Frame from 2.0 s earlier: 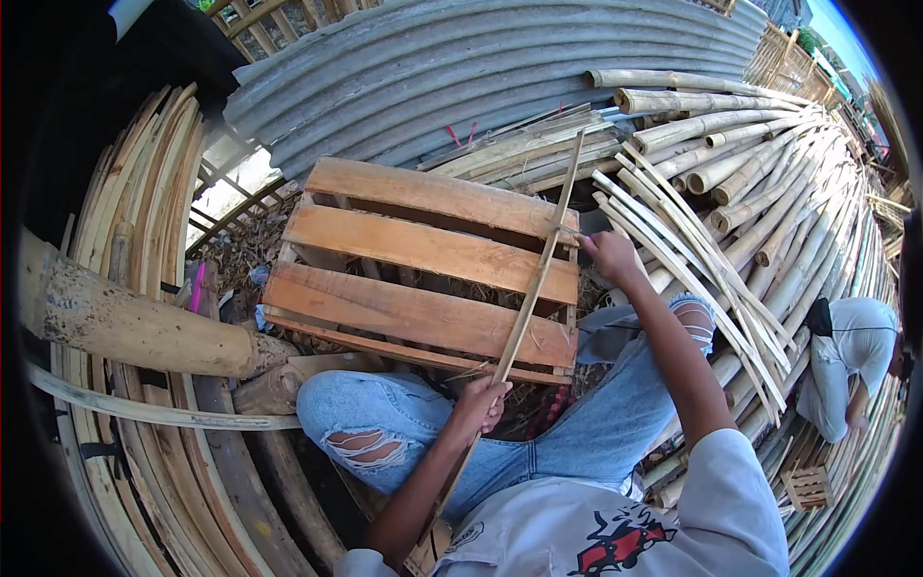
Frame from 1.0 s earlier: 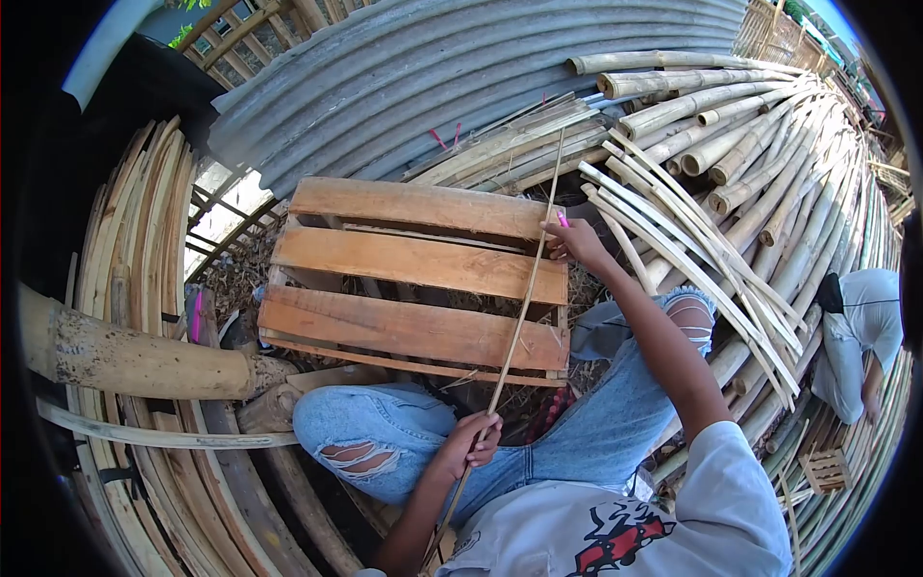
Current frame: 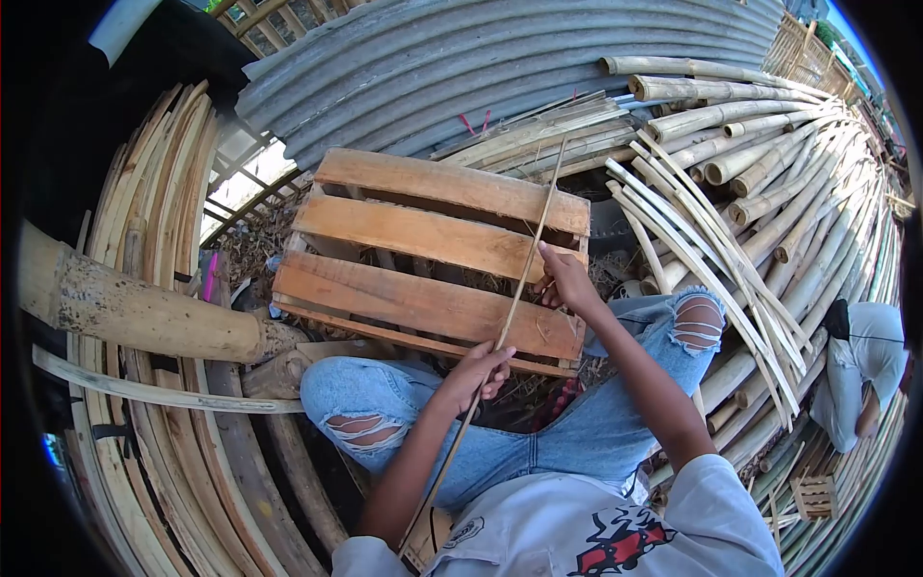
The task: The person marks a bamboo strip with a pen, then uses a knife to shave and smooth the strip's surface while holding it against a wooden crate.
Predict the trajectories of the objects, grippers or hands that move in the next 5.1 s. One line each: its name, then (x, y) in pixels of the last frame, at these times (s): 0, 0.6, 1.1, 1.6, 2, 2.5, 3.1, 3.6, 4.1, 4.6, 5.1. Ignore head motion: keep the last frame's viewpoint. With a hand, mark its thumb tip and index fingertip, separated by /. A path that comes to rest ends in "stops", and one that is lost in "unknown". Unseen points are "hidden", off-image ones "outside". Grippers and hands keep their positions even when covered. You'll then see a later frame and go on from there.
long thin bamboo strip: (503, 338) (498, 336) (505, 345) (507, 340) (508, 340) (504, 338) (519, 340) (505, 325) (502, 327) (491, 333) (493, 357)
knife with pink handle: (541, 245) (513, 302) (552, 242) (533, 275) (544, 266) (609, 183) (575, 188) (559, 191) (529, 276) (513, 271) (523, 276)
left hand: (510, 349)/(508, 356) (498, 338)/(495, 362) (505, 347)/(500, 371) (507, 347)/(500, 371) (505, 346)/(499, 371) (499, 351)/(495, 376) (512, 379)/(503, 399) (513, 316)/(515, 317) (517, 292)/(517, 311) (502, 291)/(498, 312) (508, 314)/(503, 337)
right hand: (541, 246)/(543, 278) (515, 319)/(540, 322) (550, 260)/(571, 277) (537, 282)/(564, 288) (549, 271)/(575, 282) (608, 190)/(620, 211) (554, 202)/(555, 206) (533, 210)/(555, 219) (538, 286)/(560, 286) (518, 283)/(545, 279) (532, 278)/(556, 281)

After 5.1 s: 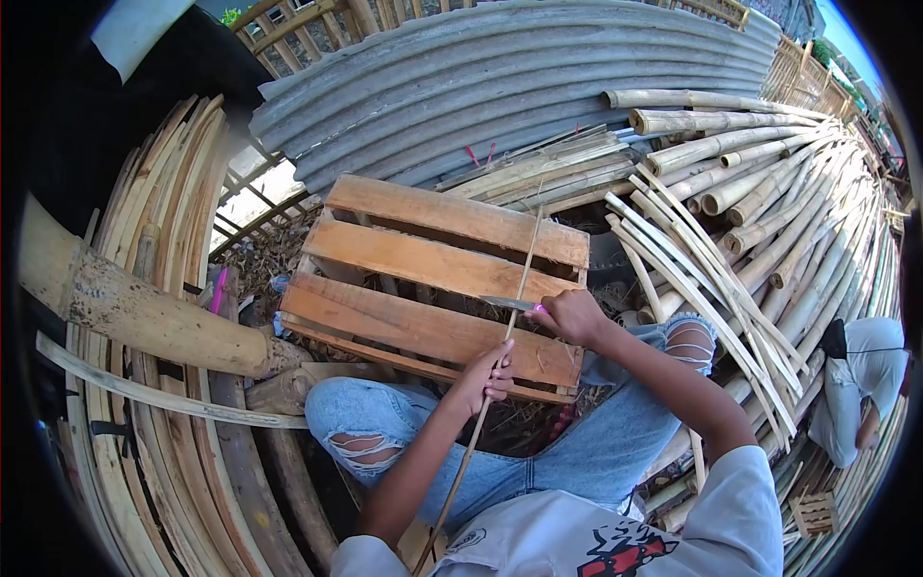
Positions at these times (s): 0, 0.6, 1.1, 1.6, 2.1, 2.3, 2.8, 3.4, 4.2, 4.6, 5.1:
long thin bamboo strip: (493, 382) (501, 391) (508, 380) (506, 378) (505, 375) (505, 372) (504, 368) (509, 364) (516, 370) (523, 364) (509, 374)
knife with pink handle: (524, 306) (539, 279) (538, 300) (534, 299) (549, 272) (556, 262) (599, 231) (573, 223) (564, 238) (619, 214) (541, 273)
left hand: (509, 341)/(503, 363) (520, 348)/(512, 369) (526, 354)/(518, 372) unknown
right hand: (533, 308)/(555, 311) (542, 286)/(562, 293) (546, 303)/(571, 301) (541, 305)/(566, 302) (553, 281)/(575, 285) (561, 271)/(584, 275) (599, 233)/(616, 248) (575, 230)/(583, 246) (562, 245)/(587, 255) (617, 211)/(628, 237) (546, 274)/(570, 286)

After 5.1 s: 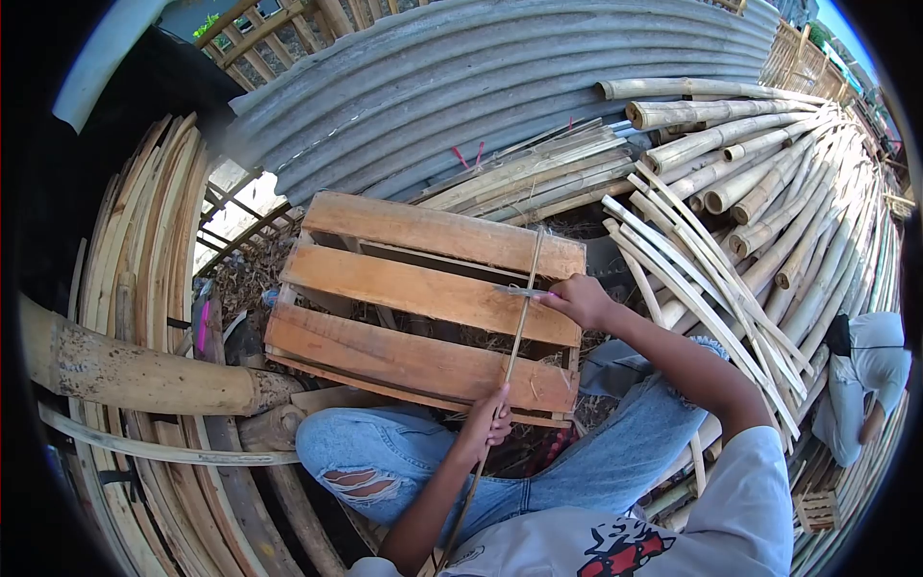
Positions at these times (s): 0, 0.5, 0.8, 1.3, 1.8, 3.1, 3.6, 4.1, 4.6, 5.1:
long thin bamboo strip: (500, 404) (505, 404) (506, 406) (505, 408) (505, 413) (509, 418) (502, 421) (505, 423) stops
knife with pink handle: (534, 294) (573, 245) (539, 288) (553, 254) (570, 243) (571, 252) (554, 267) (561, 256) (558, 261) (558, 271)
left hand: (503, 385)/(500, 415) (507, 391)/(505, 420) (510, 392)/(505, 422) (508, 389)/(504, 422) (507, 397)/(502, 428) (508, 406)/(504, 439) (503, 403)/(498, 438) (507, 403)/(502, 436) (513, 405)/(508, 437) (514, 407)/(508, 437)
right hand: (538, 296)/(565, 305) (577, 247)/(591, 265) (545, 293)/(566, 301) (558, 262)/(580, 271) (571, 247)/(589, 264) (573, 264)/(583, 275) (557, 273)/(579, 286) (563, 262)/(586, 277) (560, 268)/(581, 282) (564, 280)/(575, 283)

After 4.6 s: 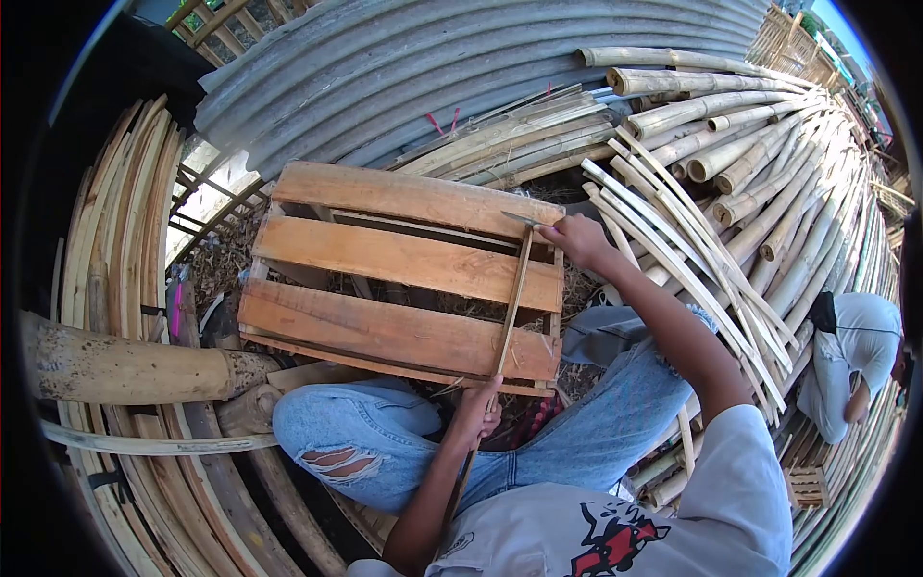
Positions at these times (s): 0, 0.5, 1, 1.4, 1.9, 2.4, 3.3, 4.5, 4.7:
knife with pink handle: (537, 224) (537, 234) (535, 226) (533, 241) (530, 237) (550, 235) (553, 230) (524, 256) (545, 234)
left hand: (494, 374)/(490, 408) (495, 376)/(490, 408) (496, 374)/(492, 406) (497, 375)/(492, 407) (508, 366)/(499, 394) (506, 380)/(494, 408) (490, 393)/(488, 424) stops
right hand: (539, 231)/(561, 245) (543, 243)/(554, 247) (539, 240)/(557, 244) (541, 244)/(559, 254) (535, 241)/(569, 252) (543, 248)/(573, 254) (561, 236)/(572, 244) (528, 264)/(554, 279) (565, 243)/(553, 235)

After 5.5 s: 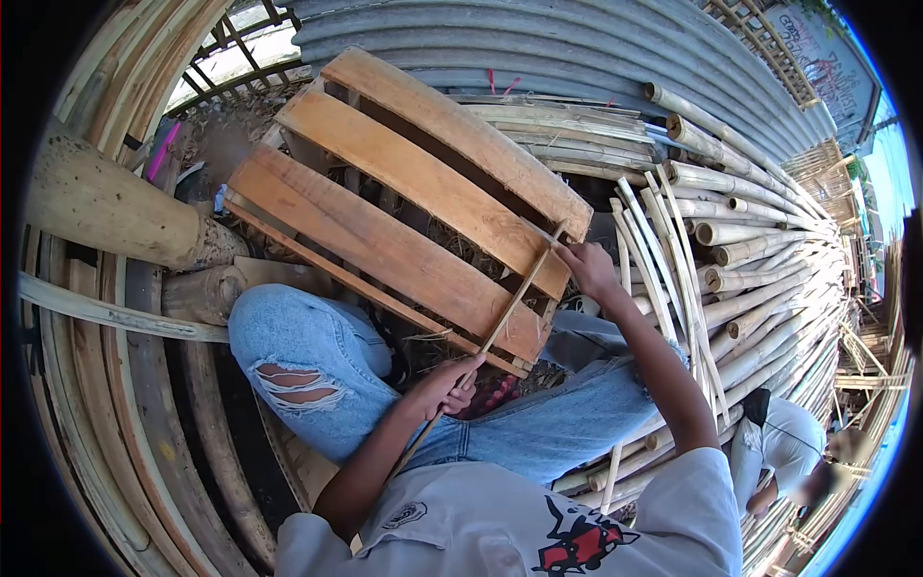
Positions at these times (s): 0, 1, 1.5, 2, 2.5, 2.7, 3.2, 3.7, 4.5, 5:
long thin bamboo strip: (464, 382) (477, 374) (479, 359) (464, 352) (459, 339) (463, 345) (467, 338) (466, 333) stops
knife with pink handle: (549, 238) (597, 219) (609, 204) (603, 191) (531, 234) (536, 235) (526, 248) (549, 228) (526, 246) (547, 224)
left hand: (478, 354)/(464, 384) (493, 366)/(477, 390) (492, 328)/(491, 337) (479, 310)/(493, 324) (484, 316)/(483, 286) (483, 324)/(474, 295) (501, 299)/(503, 274) (499, 297)/(499, 273) stops
right hand: (558, 249)/(567, 261) (580, 221)/(585, 245) (584, 215)/(589, 218) (606, 198)/(595, 222) (540, 243)/(546, 263) (543, 241)/(549, 260) (533, 254)/(543, 267) (553, 235)/(563, 256) (532, 253)/(545, 267) (551, 231)/(560, 248)

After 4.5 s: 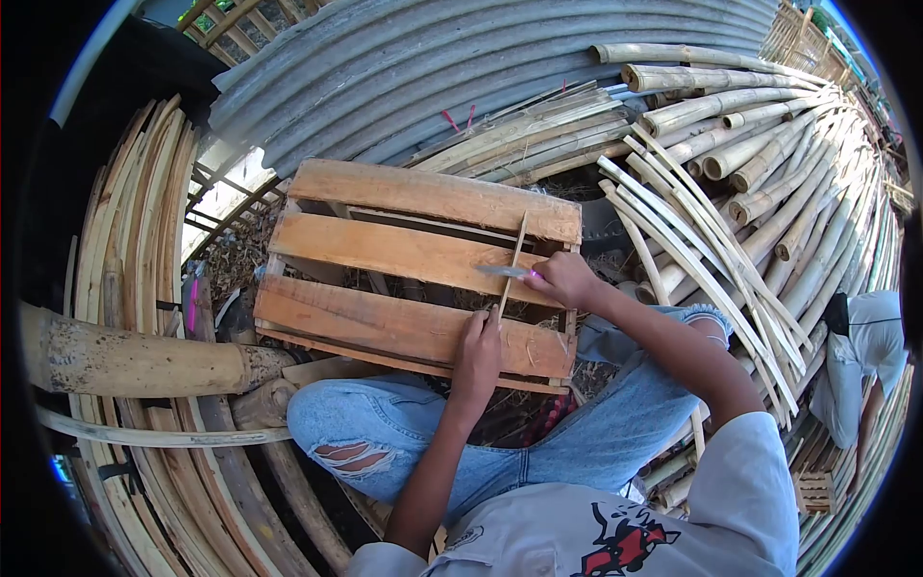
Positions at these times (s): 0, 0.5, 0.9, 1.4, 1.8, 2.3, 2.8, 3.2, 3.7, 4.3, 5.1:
knife with pink handle: (519, 273) (532, 243) (526, 256) (531, 232) (512, 295) (524, 272) (514, 272) (507, 269) (501, 287) (509, 277) (538, 228)
left hand: (498, 328)/(496, 309) (498, 328)/(497, 309) (502, 330)/(499, 310) (502, 329)/(501, 310) (503, 329)/(501, 310) (502, 328)/(499, 310) (516, 335)/(502, 315) (503, 336)/(490, 316) (503, 340)/(491, 330) stops
right hand: (524, 279)/(547, 283) (537, 249)/(557, 258) (534, 262)/(555, 268) (536, 239)/(556, 252) (516, 303)/(540, 308) (532, 267)/(555, 281) (521, 278)/(552, 284) (516, 274)/(547, 283) (508, 295)/(536, 299) (515, 282)/(546, 290) (540, 236)/(567, 250)

